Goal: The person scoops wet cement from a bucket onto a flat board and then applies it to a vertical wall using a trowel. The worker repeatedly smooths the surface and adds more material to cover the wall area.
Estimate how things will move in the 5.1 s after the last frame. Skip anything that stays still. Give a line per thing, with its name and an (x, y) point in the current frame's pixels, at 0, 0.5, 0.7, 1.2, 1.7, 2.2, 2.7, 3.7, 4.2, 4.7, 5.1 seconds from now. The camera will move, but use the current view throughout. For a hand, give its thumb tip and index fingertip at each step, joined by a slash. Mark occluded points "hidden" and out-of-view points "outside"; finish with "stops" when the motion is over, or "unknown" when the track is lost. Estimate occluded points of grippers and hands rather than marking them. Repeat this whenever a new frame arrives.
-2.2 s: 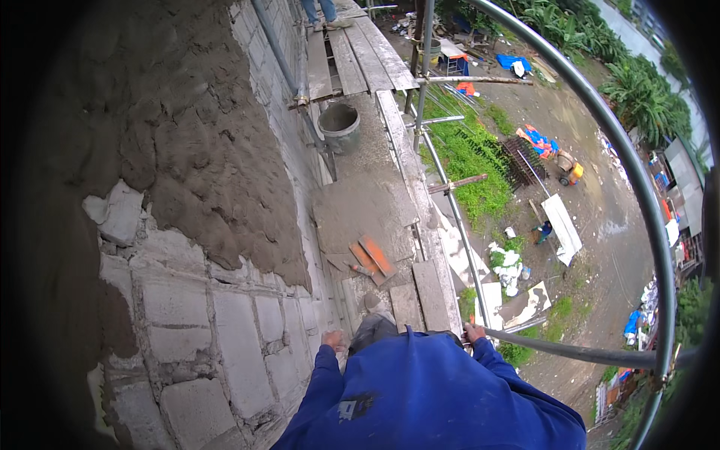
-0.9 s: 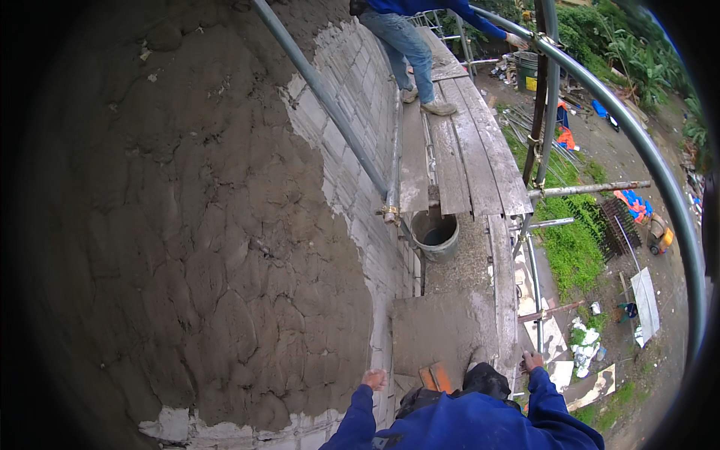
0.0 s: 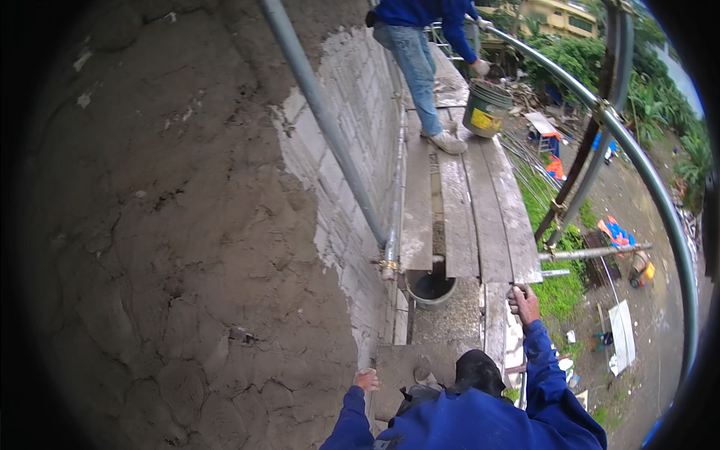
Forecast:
green bucket with yellow label: (486, 109) (486, 109) (486, 109) (486, 109) (486, 109) (486, 109) (486, 109) (460, 199) (479, 246) (484, 248) (475, 260)
left hand: (375, 371)/(375, 373) (372, 399)/(373, 402) (375, 386)/(377, 389) (372, 369)/(375, 373) (379, 378)/(383, 382) (384, 380)/(385, 383) (371, 373)/(371, 377) (412, 354)/(413, 359) (402, 392)/(400, 393) outside outside
right hand: (516, 290)/(515, 287) (487, 231)/(485, 229) (484, 216)/(482, 217) (483, 188)/(482, 189) (488, 196)/(486, 198) (495, 177)/(495, 176) (503, 142)/(512, 124) (482, 188)/(493, 192) (512, 193)/(513, 203) (507, 187)/(506, 194) (490, 214)/(492, 222)

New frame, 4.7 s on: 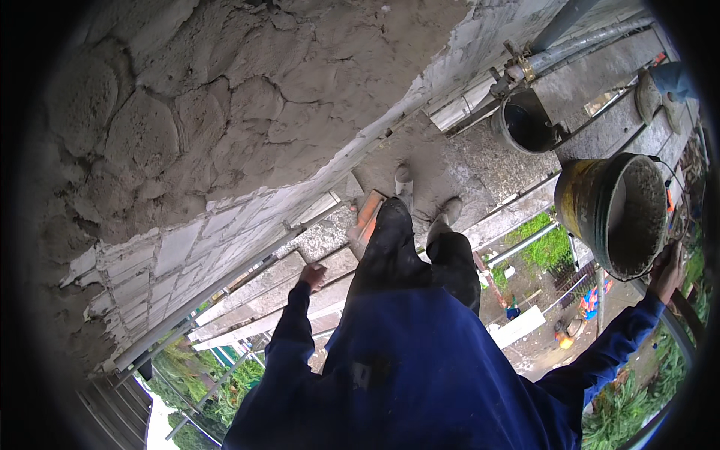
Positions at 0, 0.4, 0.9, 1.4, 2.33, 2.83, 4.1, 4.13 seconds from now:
green bucket with yellow label: (613, 214) (608, 217) (517, 226) (386, 209) (416, 189) (409, 191) (394, 175) (393, 175)
left hand: (326, 268)/(327, 270) (326, 240)/(325, 237) (421, 220)/(423, 223) (354, 229)/(363, 232) (423, 233)/(410, 219) (379, 193)/(366, 185) (331, 184)/(329, 177) (323, 187)/(321, 180)
right hand: (679, 243)/(671, 239) (662, 233)/(655, 238) (594, 269)/(578, 285) (421, 233)/(416, 245) (433, 213)/(432, 219) (429, 209)/(430, 215) (403, 199)/(414, 192) (399, 204)/(411, 196)

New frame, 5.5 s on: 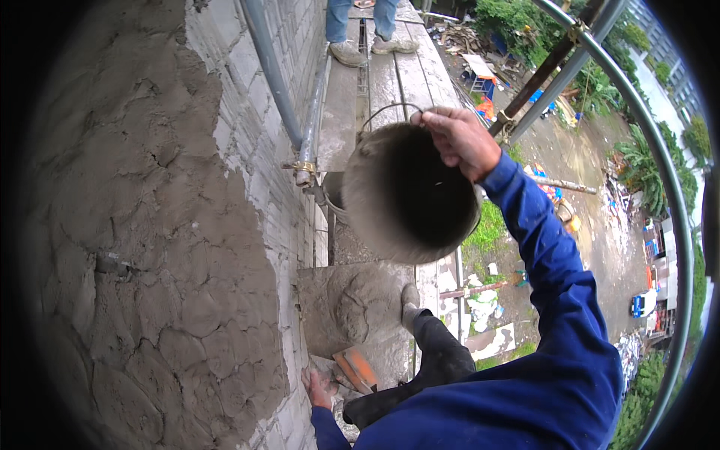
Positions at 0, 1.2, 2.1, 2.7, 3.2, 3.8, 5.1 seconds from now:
green bucket with yellow label: (411, 193) (429, 110) hidden hidden hidden hidden hidden
orange rectangular plastering float: (357, 369) (357, 369) (357, 369) (360, 372) (388, 327) (415, 294) (404, 318)
pointed steel trowel with orange handle: (327, 370) (327, 370) (327, 370) (322, 359) (341, 337) (328, 336) (345, 322)
left hand: (311, 373)/(304, 371) (326, 413)/(312, 413) (343, 382)/(339, 383) (333, 376)/(325, 377) (346, 342)/(342, 339) (326, 352)/(321, 347) (332, 338)/(331, 329)
right hand: (431, 114)/(422, 121) (460, 98)/(460, 87) (374, 379)/(378, 374) (369, 378)/(371, 376) (395, 329)/(393, 329) (419, 295)/(416, 293) (411, 317)/(411, 310)

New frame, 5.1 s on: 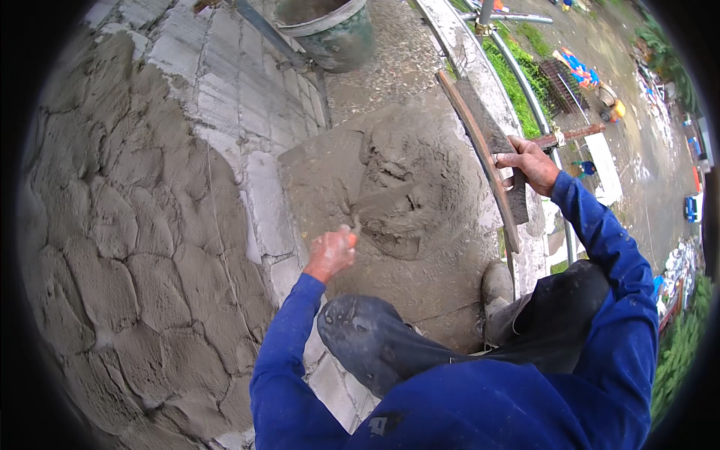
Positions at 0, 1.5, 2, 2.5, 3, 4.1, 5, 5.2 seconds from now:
orange rectangular plastering float: (484, 160) (545, 209) (581, 218) (559, 205) (554, 219) (552, 204) stops
pointed steel trowel with orange handle: (369, 214) (371, 194) (311, 202) (381, 208) (335, 234) (365, 226) (414, 247) (427, 253)
left hand: (348, 249)/(343, 233) (343, 221)/(337, 218) (305, 220)/(298, 219) (351, 245)/(347, 234) (320, 250)/(312, 247) (367, 244)/(363, 246) (370, 325)/(361, 320) (415, 281)/(407, 273)
right hand: (500, 155)/(494, 146) (557, 221)/(548, 206) (585, 233)/(580, 215) (570, 219)/(561, 201) (563, 229)/(554, 212) (565, 216)/(556, 200) (572, 226)/(566, 209) (569, 223)/(562, 204)

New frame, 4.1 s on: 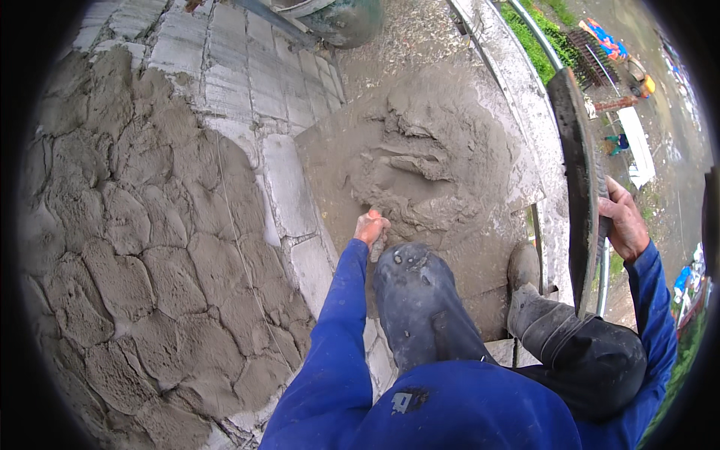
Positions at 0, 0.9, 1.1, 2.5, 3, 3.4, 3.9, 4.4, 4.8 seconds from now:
orange rectangular plastering float: (578, 186) (588, 198) (581, 189) (568, 197) (550, 182) (579, 190) (574, 192) (566, 187) (567, 195)
pointed steel trowel with orange handle: (376, 207) (424, 235) (436, 243) (406, 204) (381, 190) (359, 240) (372, 175) (359, 176) (364, 193)
left hand: (386, 223)/(383, 225) (390, 307)/(382, 301) (437, 262)/(430, 253) (419, 227)/(412, 228) (379, 230)/(380, 221) (375, 270)/(369, 270) (373, 211)/(360, 197) (354, 211)/(348, 202) (353, 227)/(350, 220)
right hand: (595, 199)/(585, 179) (603, 211)/(596, 190) (600, 207)/(592, 184) (587, 213)/(580, 192) (573, 194)/(562, 171) (598, 203)/(591, 182) (593, 204)/(585, 179) (586, 199)/(578, 180) (585, 203)/(578, 189)

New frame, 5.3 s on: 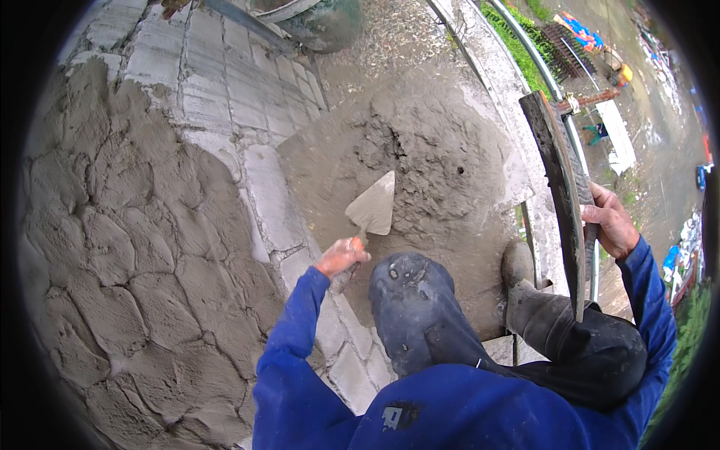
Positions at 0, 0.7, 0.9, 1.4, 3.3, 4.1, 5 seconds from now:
orange rectangular plastering float: (560, 200) (564, 194) (565, 195) (556, 189) (593, 230) (608, 177) (600, 162)
pointed steel trowel with orange handle: (369, 216) (387, 208) (390, 208) (380, 197) (411, 95) (508, 147) (444, 180)
left hand: (369, 257)/(357, 257) (391, 220)/(390, 229) (391, 226)/(394, 232) (374, 210)/(382, 219) (383, 111)/(382, 105) (509, 191)/(499, 186) (446, 184)/(444, 189)
right hand: (579, 209)/(572, 193) (584, 216)/(574, 193) (584, 219)/(574, 195) (576, 212)/(567, 191) (605, 242)/(600, 225) (623, 208)/(612, 180) (618, 185)/(606, 158)

